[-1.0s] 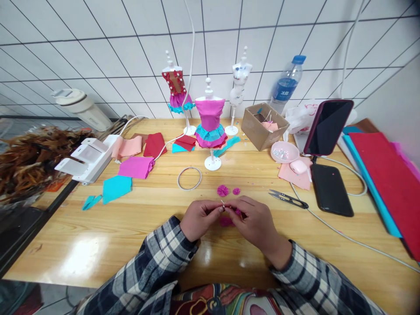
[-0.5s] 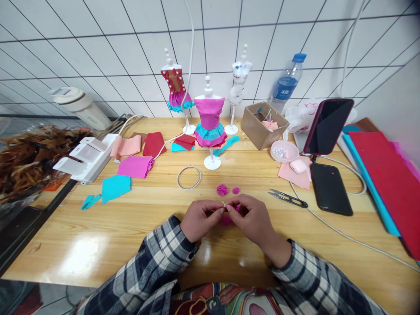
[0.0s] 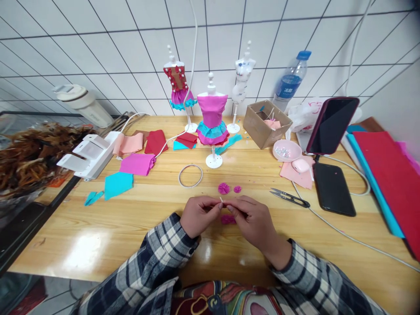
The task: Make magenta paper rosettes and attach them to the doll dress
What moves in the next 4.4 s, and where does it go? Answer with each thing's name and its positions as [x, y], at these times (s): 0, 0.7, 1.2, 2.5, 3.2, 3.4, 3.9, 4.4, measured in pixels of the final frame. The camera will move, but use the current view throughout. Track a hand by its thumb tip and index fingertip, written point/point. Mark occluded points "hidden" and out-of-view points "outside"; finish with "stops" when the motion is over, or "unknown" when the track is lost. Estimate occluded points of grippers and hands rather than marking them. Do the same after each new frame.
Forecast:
small white tape strip: [222, 200] [223, 199] [225, 201] [224, 202] [237, 196] [270, 174] hidden hidden
left hand: [222, 206]/[225, 208] [221, 207]/[228, 209] [225, 210]/[231, 208] [223, 209]/[229, 211] [223, 216]/[233, 218] [218, 208]/[227, 210] [216, 206]/[225, 208] [215, 205]/[225, 203]
right hand: [231, 208]/[222, 204] [229, 209]/[223, 207] [230, 207]/[227, 206] [229, 208]/[227, 207] [241, 191]/[244, 194] [271, 169]/[275, 174] [280, 109]/[276, 108] [236, 195]/[229, 191]

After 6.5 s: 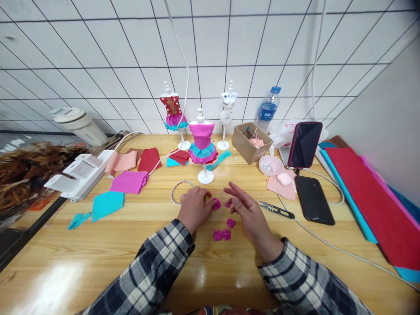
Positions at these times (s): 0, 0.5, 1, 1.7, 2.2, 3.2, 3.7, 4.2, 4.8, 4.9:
large magenta paper rosette: [216, 204] [218, 212] [222, 229] [221, 216] [215, 213] [213, 212] [216, 218] [218, 222] [219, 218] [219, 217]
left hand: [215, 199]/[210, 197] [212, 210]/[210, 211] [211, 227]/[218, 235] [217, 212]/[216, 215] [217, 213]/[215, 217] [216, 212]/[214, 216] [219, 219]/[216, 222] [215, 218]/[219, 216] [218, 218]/[217, 220] [218, 218]/[217, 219]
right hand: [234, 198]/[230, 184] [228, 211]/[245, 178] [227, 214]/[235, 183] [225, 212]/[246, 178] [225, 213]/[222, 205] [222, 214]/[215, 209] [226, 214]/[219, 211] [224, 221]/[221, 220] [221, 216]/[222, 214] [222, 215]/[222, 215]

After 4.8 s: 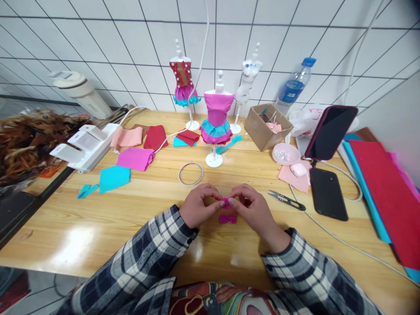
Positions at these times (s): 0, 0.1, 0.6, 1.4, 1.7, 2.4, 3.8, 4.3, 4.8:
mini mannequin with magenta and turquoise dress: [217, 123] [217, 123] [217, 123] [230, 133] [228, 146] [229, 152] [228, 155] [225, 159] [219, 134]
large magenta paper rosette: [226, 202] [227, 201] [228, 192] [264, 120] [263, 120] [257, 127] [251, 128] [248, 136] [226, 113]
left hand: [225, 202]/[223, 204] [225, 202]/[223, 203] [222, 197]/[220, 197] [225, 168]/[226, 172] [224, 177]/[225, 183] [221, 177]/[225, 175] [226, 182]/[226, 190] [222, 178]/[225, 183] [224, 160]/[225, 165]
right hand: [229, 200]/[229, 199] [230, 199]/[230, 200] [229, 194]/[229, 196] [267, 120]/[262, 120] [273, 117]/[271, 120] [267, 123]/[272, 128] [264, 123]/[246, 125] [261, 123]/[248, 123] [245, 206]/[241, 203]

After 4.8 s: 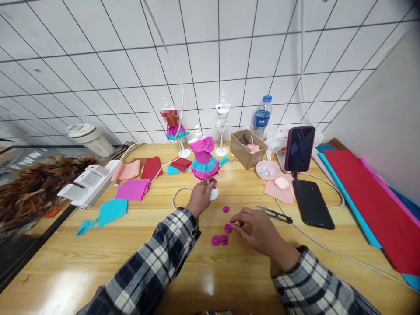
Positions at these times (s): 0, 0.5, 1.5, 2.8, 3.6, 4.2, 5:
mini mannequin with magenta and turquoise dress: [204, 161] [208, 164] [210, 164] [205, 166] [214, 168] [213, 171] hidden
large magenta paper rosette: [208, 144] [214, 147] [218, 148] [212, 150] [224, 148] [222, 150] hidden
magenta paper rosette: [224, 239] [224, 240] [214, 223] [211, 162] [218, 155] [217, 155] [221, 156]
left hand: [212, 183]/[215, 187] [214, 187]/[213, 184] [218, 226]/[216, 228] [213, 180]/[216, 186] [215, 193]/[218, 198] [215, 192]/[219, 197] unknown
right hand: [234, 226]/[230, 223] [229, 241]/[224, 237] [219, 223]/[220, 223] [214, 166]/[216, 165] [219, 160]/[220, 162] [221, 159]/[219, 162] [223, 160]/[222, 167]

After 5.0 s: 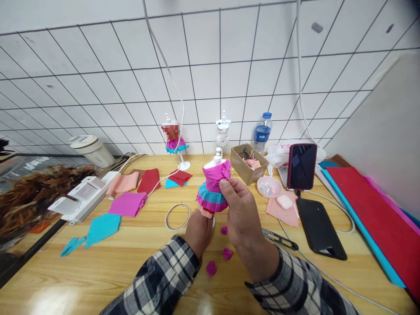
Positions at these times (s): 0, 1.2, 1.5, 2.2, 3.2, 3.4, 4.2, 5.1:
mini mannequin with magenta and turquoise dress: hidden [215, 187] [177, 173] [189, 176] [218, 200] stops
large magenta paper rosette: hidden [225, 169] [179, 153] [194, 157] [228, 181] [228, 180] [227, 180] [230, 181]
magenta paper rosette: [220, 179] [180, 159] [174, 156] [191, 158] [223, 184] [222, 183] [221, 182] [225, 184]
magenta paper rosette: [211, 268] [211, 268] [211, 268] [217, 257] [223, 197] [231, 188] [219, 191] [223, 194]
right hand: [222, 180]/[222, 187] [229, 178]/[226, 167] [225, 240]/[220, 237] [222, 259]/[220, 260] [232, 203]/[226, 205] [236, 193]/[241, 196] [222, 194]/[226, 197] [224, 193]/[232, 199]

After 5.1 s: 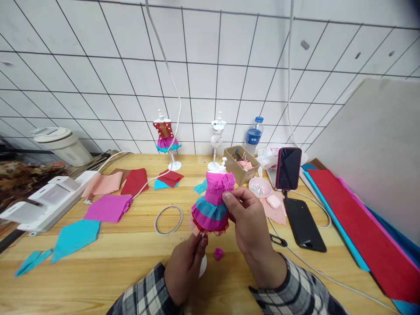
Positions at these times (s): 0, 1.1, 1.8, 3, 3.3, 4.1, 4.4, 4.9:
mini mannequin with magenta and turquoise dress: [213, 203] [217, 205] [215, 203] [189, 185] [191, 185] [200, 194] [202, 200] [206, 203]
large magenta paper rosette: [228, 181] [231, 184] [227, 182] [197, 165] [199, 166] [211, 174] [212, 178] [219, 181]
magenta paper rosette: [220, 185] [222, 185] [219, 183] [190, 168] [192, 168] [203, 178] [204, 180] [210, 183]
magenta paper rosette: [222, 194] [223, 193] [219, 192] [189, 177] [191, 178] [202, 186] [202, 189] [210, 191]
magenta paper rosette: [219, 254] [219, 254] [219, 254] [219, 257] [227, 253] [205, 198] [209, 197] [216, 196]
left hand: [206, 239]/[205, 252] [212, 243]/[210, 258] [211, 241]/[208, 255] [190, 222]/[193, 230] [192, 223]/[194, 230] [198, 229]/[199, 240] [201, 237]/[201, 254] [202, 239]/[201, 257]
right hand: [224, 194]/[230, 199] [228, 196]/[231, 199] [236, 203]/[229, 193] [223, 257]/[222, 256] [236, 253]/[232, 256] [209, 198]/[213, 198] [212, 197]/[214, 197] [219, 195]/[220, 199]

